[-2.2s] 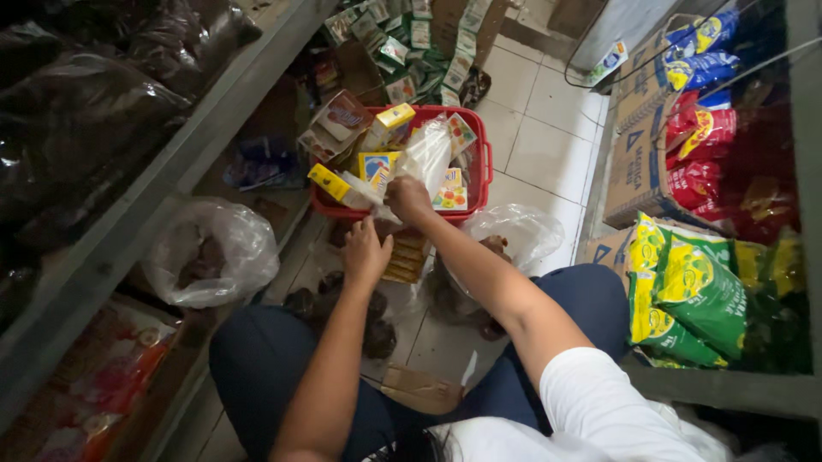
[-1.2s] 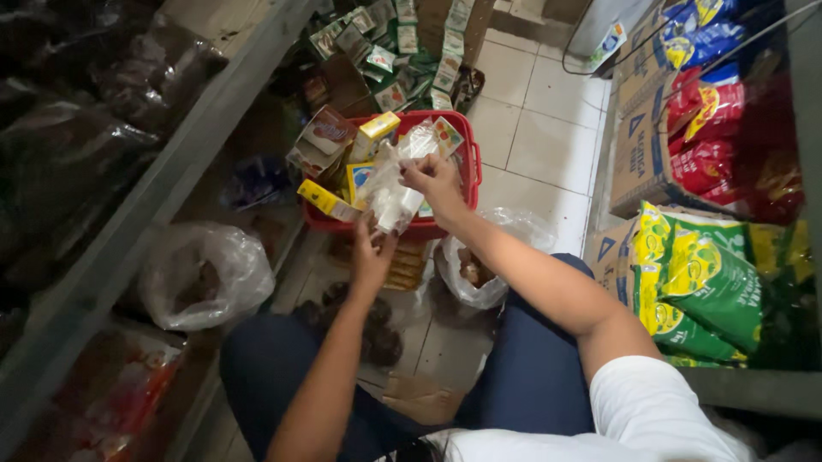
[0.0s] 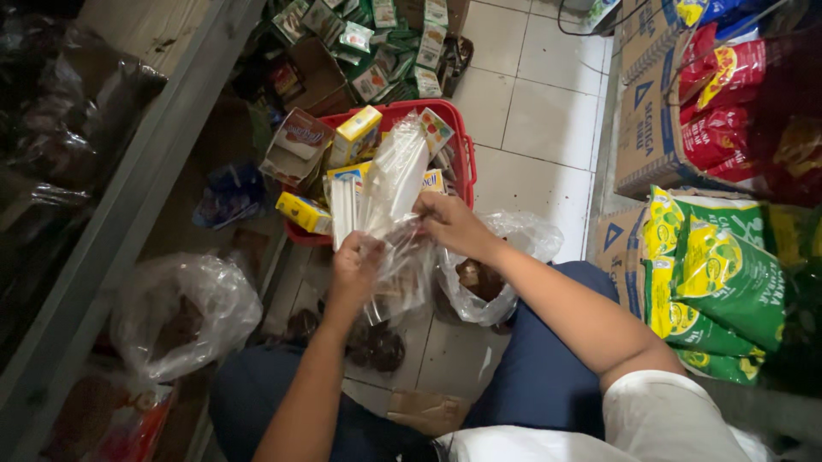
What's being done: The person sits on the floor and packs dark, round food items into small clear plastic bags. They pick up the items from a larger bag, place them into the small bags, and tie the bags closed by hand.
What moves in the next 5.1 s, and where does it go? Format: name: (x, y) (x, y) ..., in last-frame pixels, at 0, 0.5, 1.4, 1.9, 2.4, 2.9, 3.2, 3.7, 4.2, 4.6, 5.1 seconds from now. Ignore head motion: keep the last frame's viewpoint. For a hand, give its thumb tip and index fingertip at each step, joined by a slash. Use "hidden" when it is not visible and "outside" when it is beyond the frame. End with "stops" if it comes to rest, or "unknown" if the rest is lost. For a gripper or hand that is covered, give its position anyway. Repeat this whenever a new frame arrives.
small clear plastic bag: (396, 267) (395, 230) (385, 215) (389, 209) (382, 205) (369, 229) (360, 248) (357, 255) (356, 255) (357, 245) (356, 262)
left hand: (383, 242)/(379, 245) (344, 246)/(341, 240) (291, 240)/(286, 234) (288, 237)/(287, 235) (282, 244)/(267, 233) (363, 245)/(357, 234) (409, 261)/(409, 246) (368, 249)/(373, 245) (394, 260)/(395, 254) (389, 256)/(388, 261) (395, 261)/(393, 257)
right hand: (426, 225)/(416, 217) (459, 208)/(453, 199) (490, 174)/(482, 160) (499, 157)/(499, 165) (491, 162)/(493, 163) (437, 210)/(437, 207) (396, 249)/(399, 252) (404, 240)/(403, 239) (404, 248)/(396, 245) (411, 243)/(406, 246) (401, 251)/(397, 248)

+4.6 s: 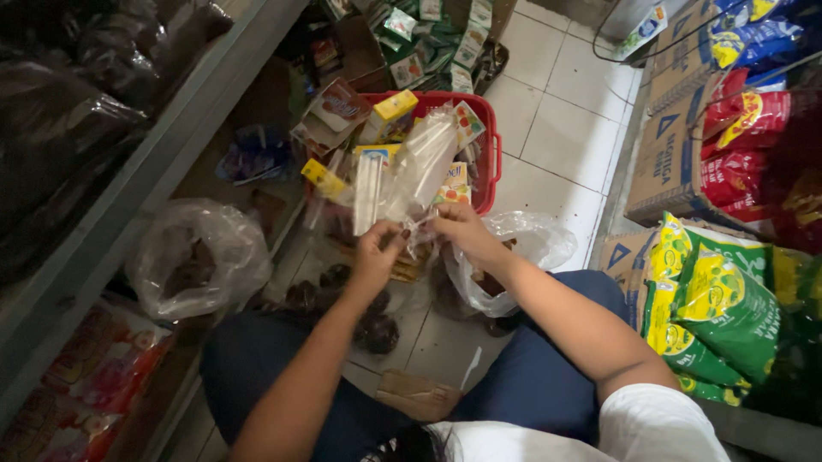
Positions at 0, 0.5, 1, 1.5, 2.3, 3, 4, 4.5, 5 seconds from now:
small clear plastic bag: (379, 218) (374, 235) (402, 237) (400, 234) (406, 240) (426, 242) (399, 206) (396, 218) (405, 233)
large clear bag of brown sugar blocks: (506, 261) (506, 261) (506, 261) (506, 261) (506, 261) (506, 261) (506, 261) (483, 245) (477, 252)
left hand: (408, 234)/(406, 239) (413, 241)/(411, 237) (372, 219)/(377, 215) (381, 224)/(379, 214) (387, 221)/(383, 215) (413, 259)/(422, 249) (419, 243)/(419, 219) (427, 252)/(436, 223) (446, 263)/(435, 239)
right hand: (432, 226)/(426, 229) (420, 232)/(417, 228) (433, 218)/(435, 209) (418, 240)/(415, 220) (437, 223)/(427, 225) (436, 227)/(440, 212) (495, 236)/(487, 224) (485, 290)/(482, 261) (489, 259)/(494, 232)

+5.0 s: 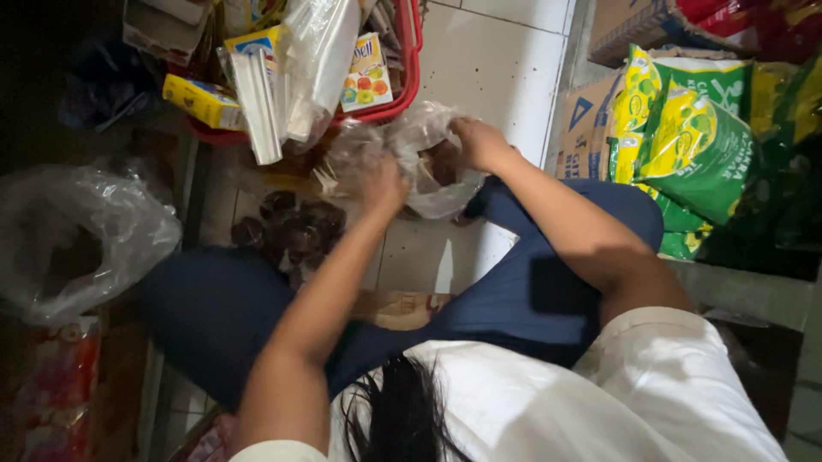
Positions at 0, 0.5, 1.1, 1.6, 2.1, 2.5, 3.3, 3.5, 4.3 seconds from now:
small clear plastic bag: (353, 157) (371, 164) (369, 168) (370, 169) (338, 175) (362, 199) (361, 194) (349, 184) (335, 210)
round brown palm sugar block: hidden hidden hidden hidden hidden hidden (432, 160) (426, 162) (336, 170)
large clear bag of brown sugar blocks: (434, 160) (432, 157) (436, 161) (441, 163) (441, 174) (446, 175) (442, 163) (442, 171) (421, 168)
left hand: (407, 178)/(389, 154) (415, 155)/(393, 144) (400, 185)/(385, 162) (404, 180)/(395, 158) (357, 186)/(330, 149) (364, 193)/(350, 174) (355, 180)/(347, 164) (330, 163)/(320, 149) (294, 172)/(301, 163)
right hand: (452, 162)/(452, 129) (452, 168)/(449, 134) (435, 170)/(432, 163) (434, 170)/(431, 156) (434, 167)/(424, 152) (436, 174)/(432, 160) (454, 182)/(440, 151) (441, 180)/(432, 143) (368, 197)/(339, 136)

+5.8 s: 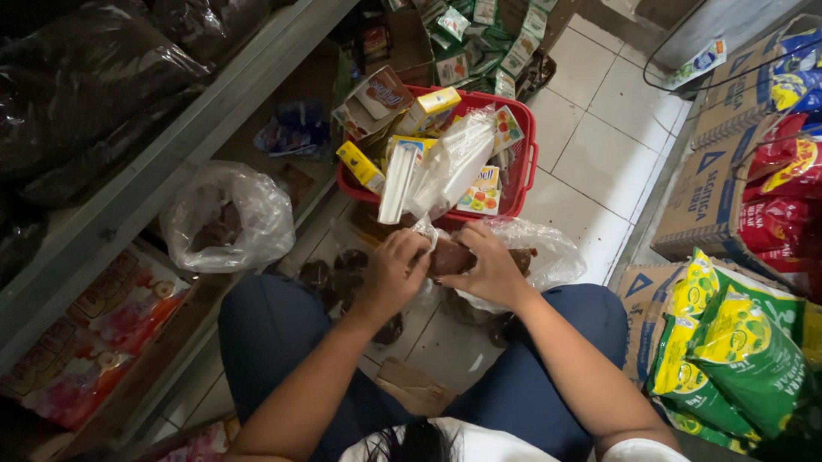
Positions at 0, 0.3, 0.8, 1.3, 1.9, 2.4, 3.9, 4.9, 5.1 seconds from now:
small clear plastic bag: (424, 239) (424, 239) (424, 242) (439, 234) (438, 235) (439, 234) (430, 275) stops
round brown palm sugar block: (447, 255) (447, 256) (443, 254) (445, 238) (448, 239) (449, 239) (425, 285) (426, 285) (431, 282)
left hand: (427, 255)/(424, 246) (439, 265)/(436, 255) (444, 274)/(445, 261) (446, 257)/(430, 240) (439, 257)/(434, 254) (440, 258)/(435, 256) (425, 256)/(426, 259) (425, 250)/(427, 252) (426, 249)/(428, 252)
right hand: (444, 284)/(455, 244) (443, 282)/(452, 245) (448, 276)/(454, 249) (450, 263)/(465, 241) (447, 263)/(458, 238) (444, 257)/(459, 241) (444, 274)/(450, 257) (444, 277)/(430, 264) (444, 273)/(430, 260)

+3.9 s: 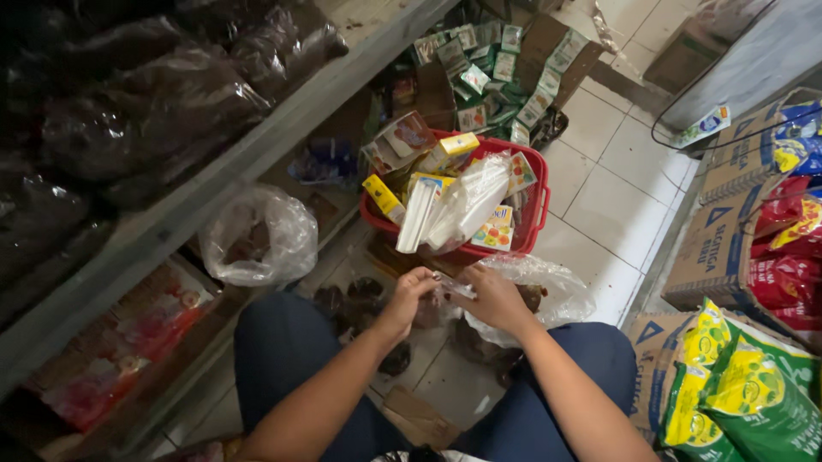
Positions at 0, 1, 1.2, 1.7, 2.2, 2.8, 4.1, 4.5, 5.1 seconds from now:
small clear plastic bag: (439, 299) (437, 297) (442, 295) (453, 284) (459, 290) (463, 319) (439, 326) (443, 291) (489, 380)
round brown palm sugar block: (434, 308) (435, 307) (440, 305) (450, 297) (456, 303) (461, 344) (430, 342) (439, 360) (459, 402)
left hand: (435, 281)/(436, 283) (437, 273)/(438, 276) (438, 273)/(439, 275) (428, 269)/(425, 263) (456, 321)/(447, 272) (463, 319)/(460, 321) (429, 330)/(430, 327) (430, 295)/(425, 284) (501, 365)/(523, 369)
right hand: (453, 298)/(459, 283) (452, 302)/(439, 289) (452, 299)/(440, 285) (465, 283)/(461, 276) (468, 289)/(462, 284) (492, 276)/(490, 264) (479, 321)/(475, 328) (496, 293)/(484, 284) (494, 362)/(479, 361)

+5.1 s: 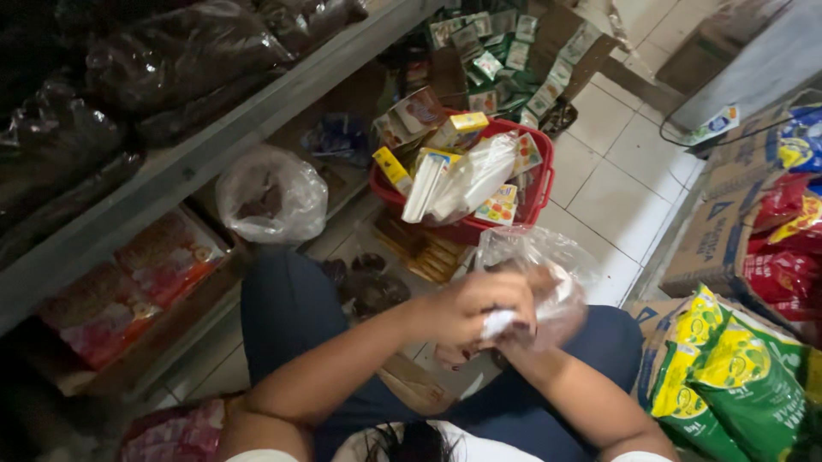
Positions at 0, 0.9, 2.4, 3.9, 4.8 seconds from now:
small clear plastic bag: (485, 331) (450, 276) (441, 233) (456, 252) (451, 250)
round brown palm sugar block: (456, 350) (450, 284) (440, 231) (457, 258) (448, 257)
left hand: (498, 314)/(519, 316) (442, 263)/(443, 254) (438, 252)/(440, 244) (448, 256)/(455, 239) (450, 246)/(458, 233)
right hand: (491, 318)/(477, 317) (446, 281)/(449, 264) (457, 257)/(455, 248) (453, 251)/(459, 249) (460, 252)/(464, 248)

